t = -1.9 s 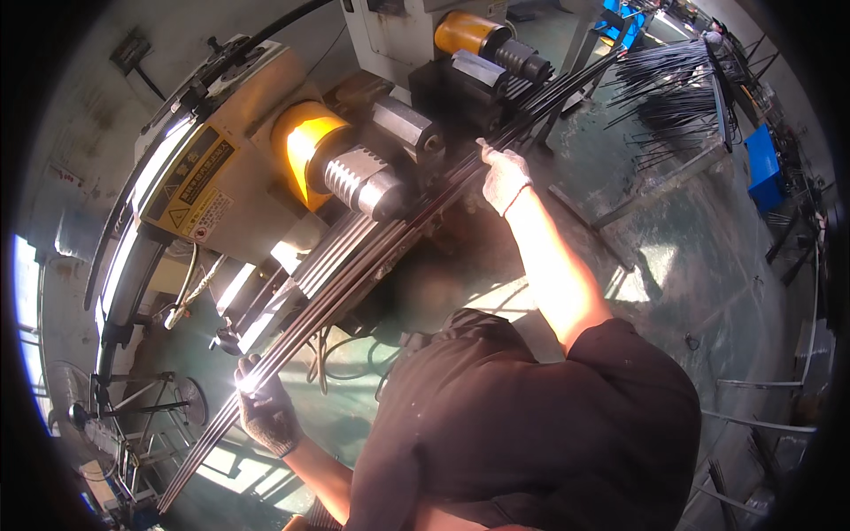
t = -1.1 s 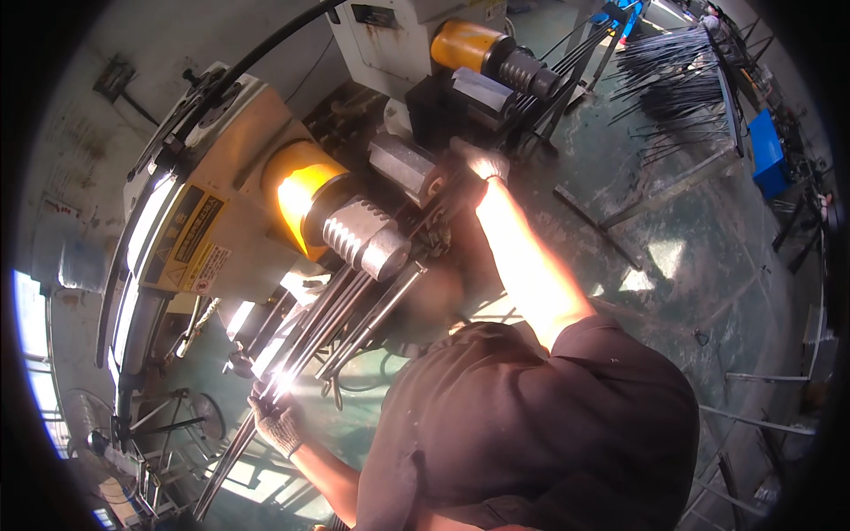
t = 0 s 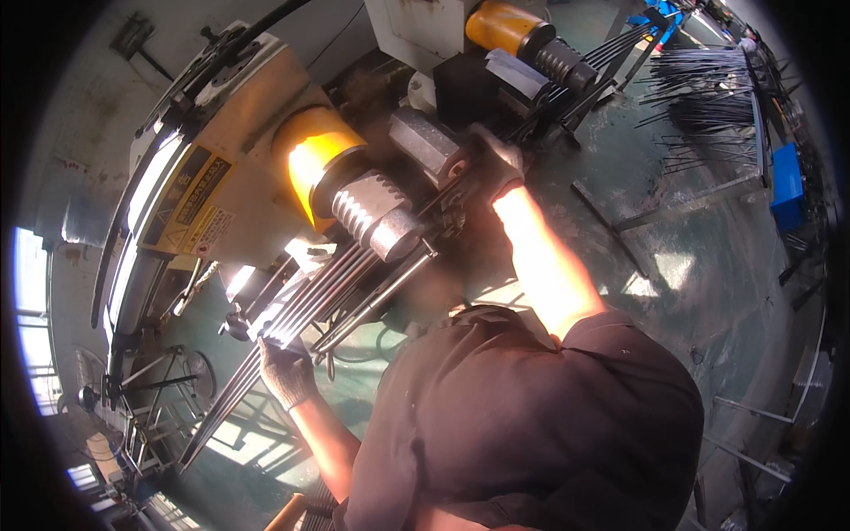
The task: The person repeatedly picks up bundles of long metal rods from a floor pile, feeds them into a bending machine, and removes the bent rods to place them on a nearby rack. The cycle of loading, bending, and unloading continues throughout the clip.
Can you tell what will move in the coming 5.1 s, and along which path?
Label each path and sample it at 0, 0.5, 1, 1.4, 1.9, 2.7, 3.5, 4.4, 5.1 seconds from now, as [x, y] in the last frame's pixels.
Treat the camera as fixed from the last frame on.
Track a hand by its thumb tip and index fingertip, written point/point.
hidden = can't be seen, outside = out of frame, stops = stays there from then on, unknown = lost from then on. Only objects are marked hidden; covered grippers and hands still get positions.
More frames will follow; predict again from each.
bundle of long metal rods: [356, 263] [358, 261] [317, 311] [283, 343] [285, 344] [277, 346] [377, 269] [377, 269] [419, 197]
left hand: [260, 336]/[264, 323] [263, 337]/[267, 323] [242, 382]/[246, 363] [208, 440]/[207, 434] [189, 459]/[190, 454] [185, 449]/[184, 444] [230, 442]/[239, 431] [334, 327]/[330, 325] [241, 383]/[243, 361]
right hand: [482, 123]/[472, 132] [478, 132]/[475, 148] [520, 113]/[510, 129] [505, 282]/[508, 262] [517, 296]/[510, 302] [491, 296]/[494, 305] [490, 285]/[490, 296] [530, 264]/[533, 277] [500, 110]/[480, 108]

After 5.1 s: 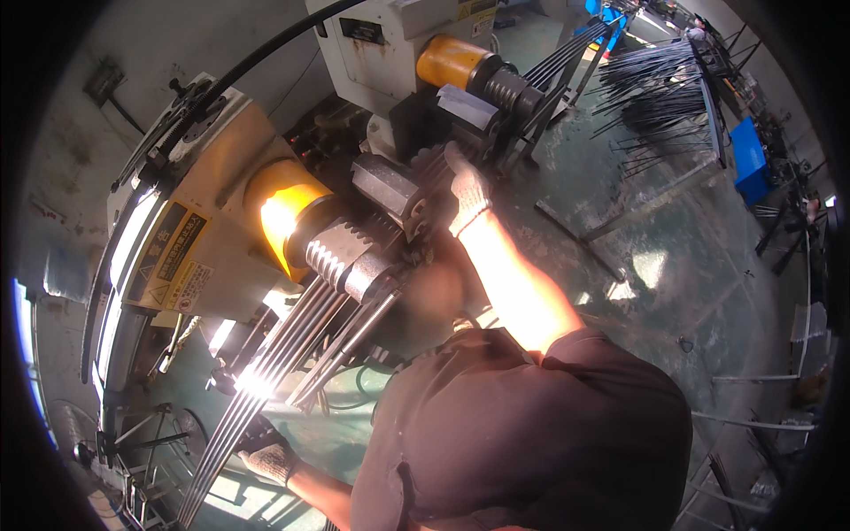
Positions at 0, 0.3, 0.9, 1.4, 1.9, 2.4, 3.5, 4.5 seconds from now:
bundle of long metal rods: [385, 239] [388, 232] [409, 199] [420, 190] [417, 191] [416, 192] [415, 196] [436, 188]
left hand: [236, 439]/[234, 417] [215, 459]/[212, 450] [87, 402]/[87, 370] [121, 145]/[106, 124] [169, 99]/[147, 88] [168, 98]/[145, 90] [133, 168]/[115, 137] [107, 252]/[115, 230]
right hand: [452, 145]/[433, 146] [440, 140]/[418, 145] [435, 137]/[417, 144] [437, 136]/[420, 144] [434, 138]/[413, 145] [431, 139]/[415, 148] [424, 156]/[416, 159] [420, 166]/[413, 172]

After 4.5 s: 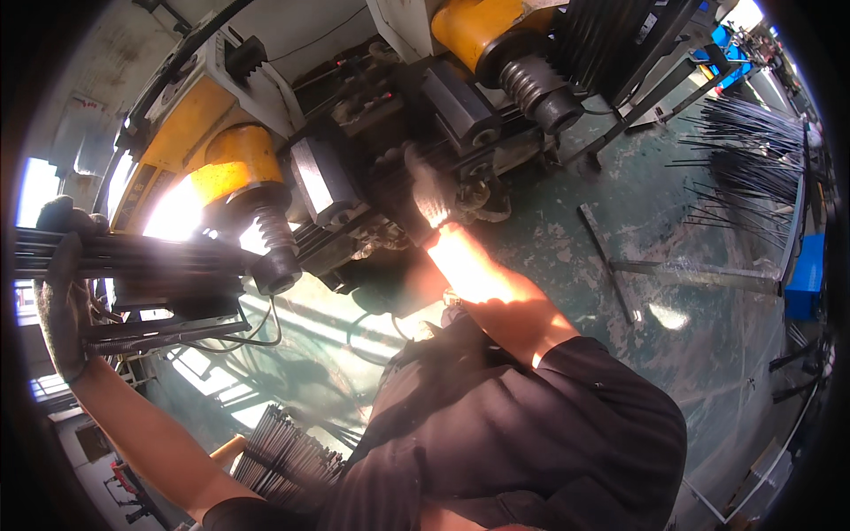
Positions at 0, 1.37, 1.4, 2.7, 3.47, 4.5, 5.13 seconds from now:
bundle of long metal rods: [392, 189] [706, 340] [709, 338] [773, 208] hidden hidden hidden
left hand: [72, 246]/[79, 222] [513, 366]/[512, 365] [527, 362]/[527, 361] [596, 351]/[585, 347] [453, 471]/[444, 465] [384, 506]/[379, 503] [372, 524]/[369, 520]
right hand: [407, 145]/[397, 150] [759, 302]/[750, 307] [765, 299]/[756, 302] [775, 224]/[778, 231] [531, 311]/[530, 296] [314, 467]/[306, 457] [315, 463]/[315, 460]

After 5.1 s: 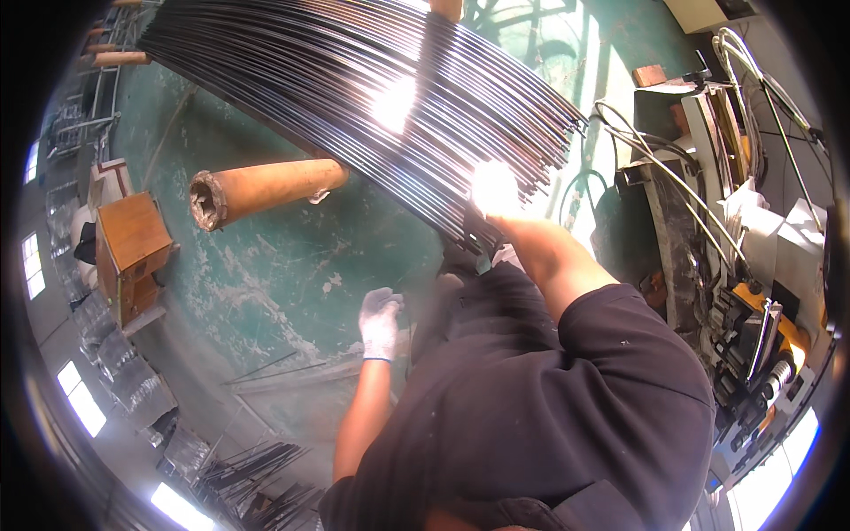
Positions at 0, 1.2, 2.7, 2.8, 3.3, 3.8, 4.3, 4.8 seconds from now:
bundle of long metal rods: [348, 133] [352, 124] [467, 270] [497, 290] [663, 372] [733, 384] [751, 344] [759, 329]
left hand: [394, 303]/[389, 289] [441, 278]/[439, 263] [421, 194]/[423, 198] [443, 212]/[442, 218] [701, 318]/[705, 305] [801, 297]/[800, 284] [777, 234]/[772, 228] [768, 176]/[767, 184]
right hand: [478, 179]/[482, 177] [487, 183]/[494, 182] [592, 384]/[599, 388] [601, 379]/[606, 387] [656, 415]/[662, 414] [698, 424]/[699, 418] [739, 398]/[735, 390] [748, 389]/[747, 384]

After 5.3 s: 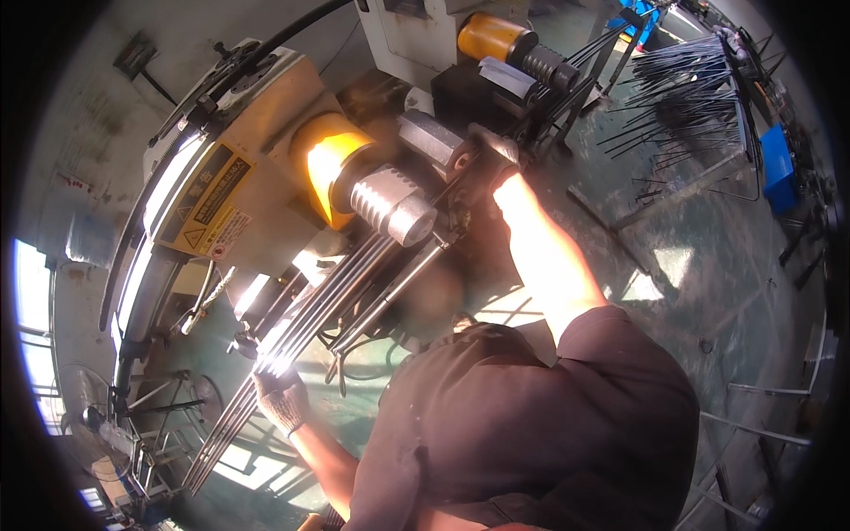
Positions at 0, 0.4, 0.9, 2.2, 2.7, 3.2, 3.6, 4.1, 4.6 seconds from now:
bundle of long metal rods: [372, 255] [372, 254] [376, 260] [298, 357] [293, 375] [279, 379] [325, 340] [381, 292] [381, 292]
left hand: [259, 369]/[262, 355] [253, 363]/[258, 352] [258, 361]/[260, 349] [202, 465]/[201, 459] [198, 480]/[198, 474] [201, 477]/[198, 468] [200, 482]/[200, 468] [233, 471]/[238, 455] [368, 363]/[367, 360]
right hand: [473, 132]/[469, 139] [459, 166]/[451, 183] [471, 142]/[475, 150] [493, 280]/[497, 289] [466, 295]/[471, 306] [452, 300]/[454, 311] [469, 321]/[475, 322] [480, 299]/[488, 313] [519, 223]/[528, 235]

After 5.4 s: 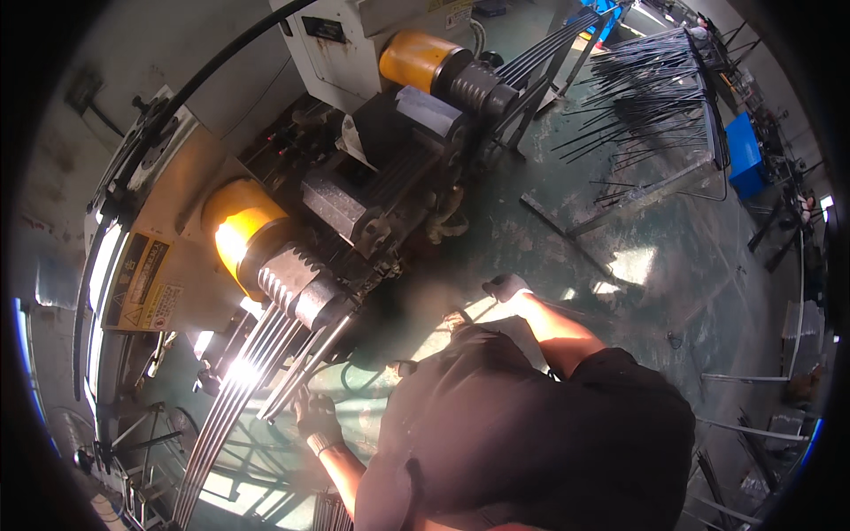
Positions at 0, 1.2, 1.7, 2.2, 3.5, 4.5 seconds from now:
bundle of long metal rods: [352, 246] [377, 192] [354, 206] [372, 191] [363, 201] [380, 223]
left hand: [300, 401]/[308, 394] [125, 430]/[129, 449] unknown
right hand: [486, 285]/[493, 285] [495, 32]/[517, 5] outside outside outside [461, 162]/[458, 158]

